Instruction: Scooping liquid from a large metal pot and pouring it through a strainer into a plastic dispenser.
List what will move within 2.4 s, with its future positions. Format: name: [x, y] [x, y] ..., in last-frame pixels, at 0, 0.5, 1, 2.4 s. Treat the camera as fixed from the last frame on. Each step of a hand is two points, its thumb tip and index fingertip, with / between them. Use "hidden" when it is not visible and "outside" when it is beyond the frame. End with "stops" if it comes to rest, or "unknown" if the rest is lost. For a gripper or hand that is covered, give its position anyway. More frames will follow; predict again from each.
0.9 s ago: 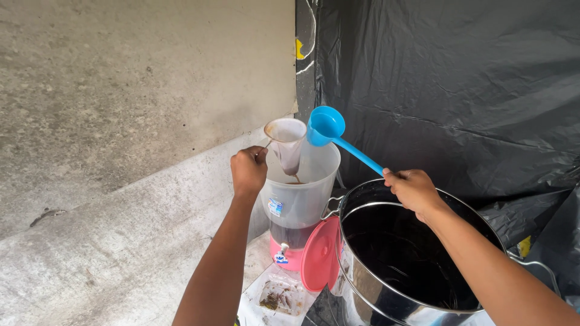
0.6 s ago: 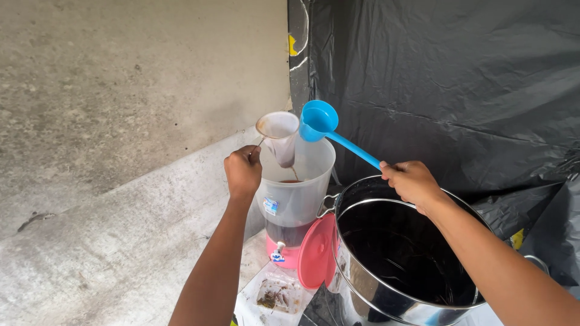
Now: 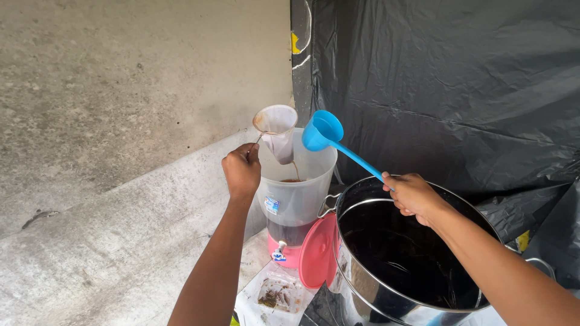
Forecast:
white cloth strainer with wire handle: [276, 131] [275, 136] [277, 138] [260, 154]
blue long-handled plastic ladle: [333, 141] [327, 146] [322, 153] [296, 169]
left hand: [252, 150]/[256, 149] [252, 153]/[256, 153] [254, 155]/[258, 155] [242, 169]/[244, 175]
right hand: [384, 174]/[385, 191] [379, 175]/[380, 192] [373, 182]/[374, 198] [338, 170]/[341, 188]

